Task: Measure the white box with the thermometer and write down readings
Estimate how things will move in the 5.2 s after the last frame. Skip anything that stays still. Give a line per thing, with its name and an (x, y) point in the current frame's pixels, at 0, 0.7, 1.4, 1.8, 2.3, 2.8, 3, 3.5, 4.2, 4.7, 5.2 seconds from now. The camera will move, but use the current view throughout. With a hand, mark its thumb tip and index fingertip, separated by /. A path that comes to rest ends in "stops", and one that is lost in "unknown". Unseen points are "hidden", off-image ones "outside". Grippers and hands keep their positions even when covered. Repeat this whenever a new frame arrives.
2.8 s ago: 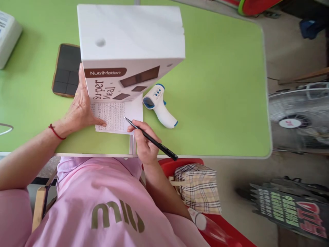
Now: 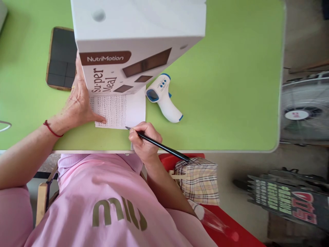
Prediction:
white NutriMotion box: (135, 43) (135, 43) (135, 43) (135, 43) (135, 43) outside outside outside (140, 0) (134, 26) (136, 31)
black pen: (157, 144) (160, 144) (155, 143) (158, 142) (148, 130) (168, 91) (136, 66) (121, 88) (121, 123) (121, 124) (115, 117)
stack of handwritten paper sheets: (119, 109) (119, 109) (119, 109) (119, 109) (119, 109) (119, 109) (115, 95) (112, 110) (113, 128) stops
left hand: (105, 127)/(91, 62) (105, 128)/(88, 61) (106, 128)/(90, 60) (106, 123)/(90, 65) (105, 116)/(87, 64) (94, 81)/(76, 60) (75, 72)/(59, 54) (68, 69)/(44, 43) (110, 75)/(92, 34) (108, 80)/(97, 45) (109, 83)/(94, 36)
right hand: (133, 129)/(134, 135) (133, 129)/(135, 134) (131, 129)/(132, 135) (133, 128)/(134, 134) (143, 117)/(136, 110) (145, 83)/(144, 77) (125, 63)/(123, 57) (111, 89)/(112, 81) (105, 118)/(106, 110) (132, 122)/(126, 118) (149, 104)/(164, 93)

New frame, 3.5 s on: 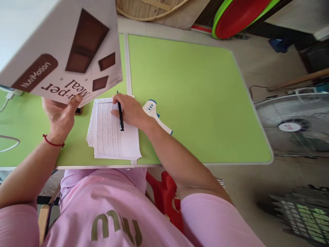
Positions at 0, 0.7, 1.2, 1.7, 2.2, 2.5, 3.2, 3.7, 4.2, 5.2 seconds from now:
white NutriMotion box: (64, 49) (128, 63) (126, 73) (128, 76) (127, 71) (129, 76) (129, 79) (130, 78) (130, 78) (130, 74)
black pen: (120, 112) (122, 139) (122, 140) (115, 134) stops
white and blue infrared thermometer: (155, 117) (155, 117) (155, 117) (155, 117) (151, 114) (140, 121) (134, 119) stops
stack of handwritten paper sheets: (114, 129) (115, 143) stops
left hand: (82, 102)/(67, 86) (112, 103)/(98, 77) (110, 106)/(101, 83) (111, 108)/(99, 77) (112, 102)/(103, 84) (112, 101)/(102, 90) (113, 104)/(109, 90) (115, 104)/(105, 89) (115, 100)/(107, 91) (114, 102)/(110, 87)
right hand: (113, 111)/(113, 106) (108, 135)/(109, 129) (132, 139)/(126, 136) (146, 123)/(157, 114) (143, 122)/(150, 115) (130, 134)/(131, 135) (121, 131)/(122, 133) (121, 130)/(120, 129) (122, 129)/(120, 125) (123, 127)/(125, 129)

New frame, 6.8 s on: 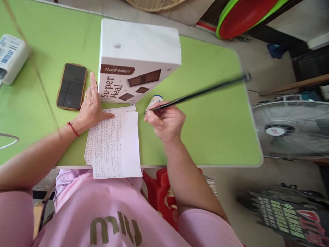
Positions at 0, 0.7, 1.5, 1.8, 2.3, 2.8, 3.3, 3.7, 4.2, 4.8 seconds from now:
black pen: (195, 95) (151, 119) (149, 118) (149, 118) (147, 123) (145, 122) (142, 121) stops
left hand: (113, 117)/(96, 73) (114, 114)/(101, 79) (116, 113)/(102, 81) (111, 113)/(100, 80) (108, 113)/(93, 71) (113, 115)/(101, 81) (109, 113)/(102, 85) stops
right hand: (145, 110)/(146, 111) (130, 113)/(130, 117) (128, 113)/(129, 117) (128, 113)/(130, 117) (127, 115)/(126, 114) (124, 116)/(126, 120) stops

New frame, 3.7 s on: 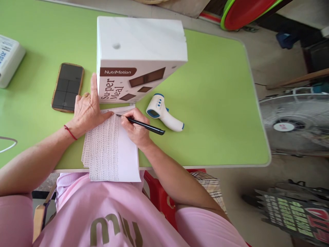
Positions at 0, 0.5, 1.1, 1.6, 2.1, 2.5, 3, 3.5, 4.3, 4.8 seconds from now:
white NutriMotion box: (139, 60) (139, 60) (139, 60) (139, 60) (139, 60) (139, 60) (139, 60) (139, 60) (133, 67) (134, 74)
black pen: (140, 123) (141, 123) (142, 123) (142, 124) (144, 123) (145, 124) (143, 123) (153, 134) (128, 157) (128, 157)
white and blue infrared thermometer: (163, 113) (163, 113) (163, 113) (163, 113) (163, 113) (163, 113) (163, 113) (163, 113) (156, 109) (140, 127)
left hand: (109, 113)/(100, 85) (108, 113)/(99, 87) (109, 114)/(100, 87) (108, 114)/(99, 87) (108, 114)/(101, 86) (109, 114)/(101, 86) (108, 114)/(101, 86) (115, 105)/(96, 75) (113, 99)/(108, 79) (112, 102)/(109, 90)
right hand: (122, 116)/(124, 121) (123, 115)/(125, 121) (123, 116)/(126, 120) (123, 116)/(126, 121) (125, 115)/(128, 120) (125, 115)/(129, 121) (125, 116)/(127, 120) (134, 118)/(130, 115) (150, 117)/(159, 106) (131, 137)/(127, 130)

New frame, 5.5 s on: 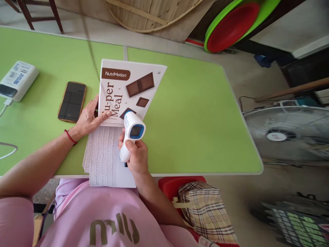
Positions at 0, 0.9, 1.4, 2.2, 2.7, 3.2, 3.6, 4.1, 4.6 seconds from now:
white NutriMotion box: (128, 92) (127, 92) (127, 78) (133, 77) stops
black pen: (126, 163) (126, 163) (126, 163) (126, 163) (131, 128) (142, 132) (138, 133) (135, 132) (135, 132)
white and blue infrared thermometer: (131, 134) (131, 134) (154, 120) (159, 124) stops
left hand: (111, 114)/(110, 102) (112, 113)/(110, 103) (109, 112)/(102, 87) (104, 121)/(102, 118) (107, 123)/(104, 119) (106, 123)/(103, 122) (109, 120)/(103, 124) (110, 122)/(103, 124) (106, 123)/(103, 126)
right hand: (122, 139)/(121, 138) (123, 139)/(121, 138) (143, 132)/(150, 120) (127, 135)/(131, 133) (127, 128)/(127, 120) (120, 126)/(117, 126) (118, 126)/(118, 129) stops

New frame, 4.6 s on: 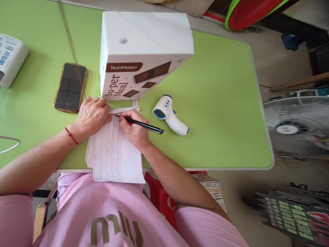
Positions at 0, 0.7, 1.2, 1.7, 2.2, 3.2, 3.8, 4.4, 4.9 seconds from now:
black pen: (140, 123) (141, 124) (141, 123) (142, 123) (143, 123) (142, 123) (149, 122) (130, 138) (124, 136)
left hand: (108, 114)/(104, 117) (108, 114)/(103, 115) (109, 114)/(103, 115) (108, 113)/(103, 114) (108, 113)/(103, 114) (109, 112)/(103, 115) (108, 112)/(103, 114) (105, 86)/(99, 75) (113, 92)/(101, 60)
right hand: (121, 117)/(120, 119) (121, 117)/(121, 119) (122, 116)/(122, 118) (123, 116)/(122, 119) (124, 116)/(123, 119) (122, 116)/(122, 118) (129, 115)/(127, 116) (140, 124)/(130, 122) (157, 116)/(154, 105)

